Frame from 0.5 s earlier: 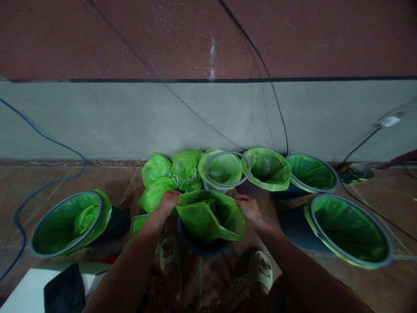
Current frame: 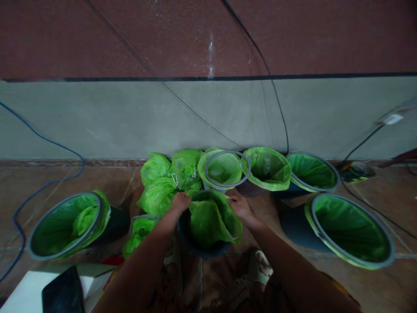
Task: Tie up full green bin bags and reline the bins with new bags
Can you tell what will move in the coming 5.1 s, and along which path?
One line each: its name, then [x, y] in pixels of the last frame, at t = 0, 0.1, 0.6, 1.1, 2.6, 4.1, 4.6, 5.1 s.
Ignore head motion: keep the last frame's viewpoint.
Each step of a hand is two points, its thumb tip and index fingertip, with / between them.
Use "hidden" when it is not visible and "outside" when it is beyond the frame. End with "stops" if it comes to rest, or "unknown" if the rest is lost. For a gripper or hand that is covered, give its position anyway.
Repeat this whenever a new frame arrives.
right hand: [228, 200]/[226, 203] [229, 197]/[225, 197] [237, 203]/[233, 204] [224, 218]/[223, 217] [229, 207]/[229, 209] [236, 226]/[241, 229] stops

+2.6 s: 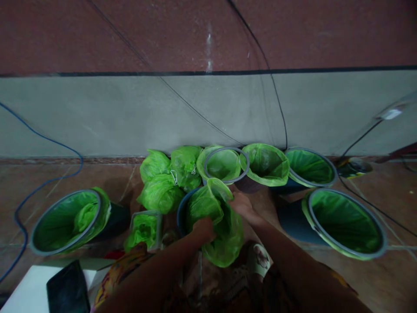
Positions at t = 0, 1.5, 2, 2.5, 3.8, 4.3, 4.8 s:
left hand: [216, 239]/[211, 227] [181, 218]/[184, 216] [181, 202]/[181, 201] [177, 202]/[182, 200] [218, 186]/[221, 184] [221, 204]/[225, 208] [221, 198]/[221, 210]
right hand: [228, 203]/[228, 204] [234, 221]/[239, 224] [235, 219]/[239, 223] [234, 219]/[236, 222] [221, 180]/[219, 188] [233, 186]/[224, 179] [225, 198]/[224, 196]

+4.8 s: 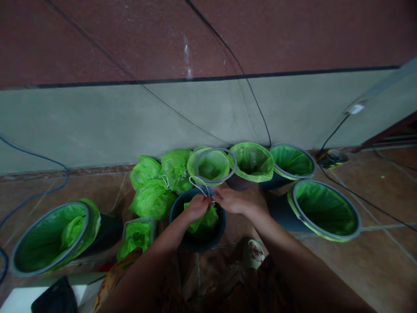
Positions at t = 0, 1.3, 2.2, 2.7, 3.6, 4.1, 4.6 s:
left hand: [210, 197]/[211, 210] [206, 201]/[212, 200] [187, 193]/[189, 196] [201, 186]/[199, 196] [205, 198]/[202, 196] [202, 195]/[207, 195] [207, 194]/[206, 188]
right hand: [214, 197]/[214, 196] [208, 204]/[202, 203] [219, 196]/[217, 201] [206, 192]/[210, 200] [206, 200]/[207, 202] [211, 197]/[208, 200] [206, 194]/[208, 199]

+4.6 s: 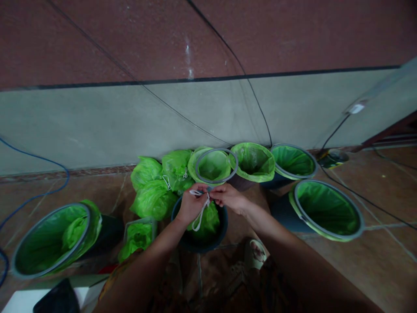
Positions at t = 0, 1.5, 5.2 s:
full green drawstring bin bag: [205, 221] [188, 215] hidden
left hand: [209, 195]/[208, 189] [197, 198]/[201, 197] unknown
right hand: [208, 195]/[210, 199] [201, 200]/[202, 175] [145, 244]/[142, 243]

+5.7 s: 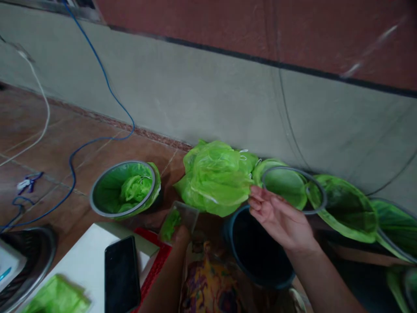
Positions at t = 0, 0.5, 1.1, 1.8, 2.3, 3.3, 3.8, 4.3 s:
empty green bin bag: [215, 184] outside outside outside hidden outside outside hidden

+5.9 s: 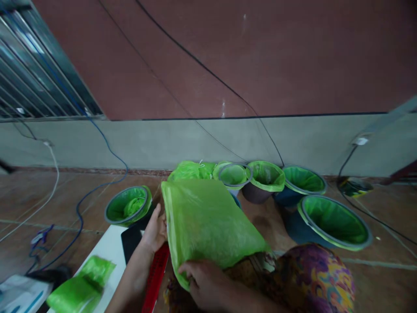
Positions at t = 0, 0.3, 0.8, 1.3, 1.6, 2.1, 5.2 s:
empty green bin bag: [207, 226] [202, 241] [181, 253] [188, 239] [204, 220] [211, 186] [199, 238]
left hand: [164, 203]/[176, 212] [172, 227]/[171, 223] unknown
right hand: [193, 285]/[177, 275] [162, 290]/[156, 286] [214, 215]/[209, 223] [231, 197]/[228, 191] [255, 180]/[254, 168] [270, 174]/[264, 163] [247, 222]/[247, 217]

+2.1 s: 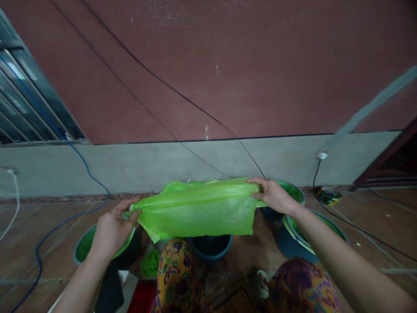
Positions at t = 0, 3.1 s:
empty green bin bag: [197, 211] [188, 273]
left hand: [139, 211]/[139, 202] [147, 295]/[149, 289]
right hand: [250, 195]/[244, 184] [237, 246]/[237, 240]

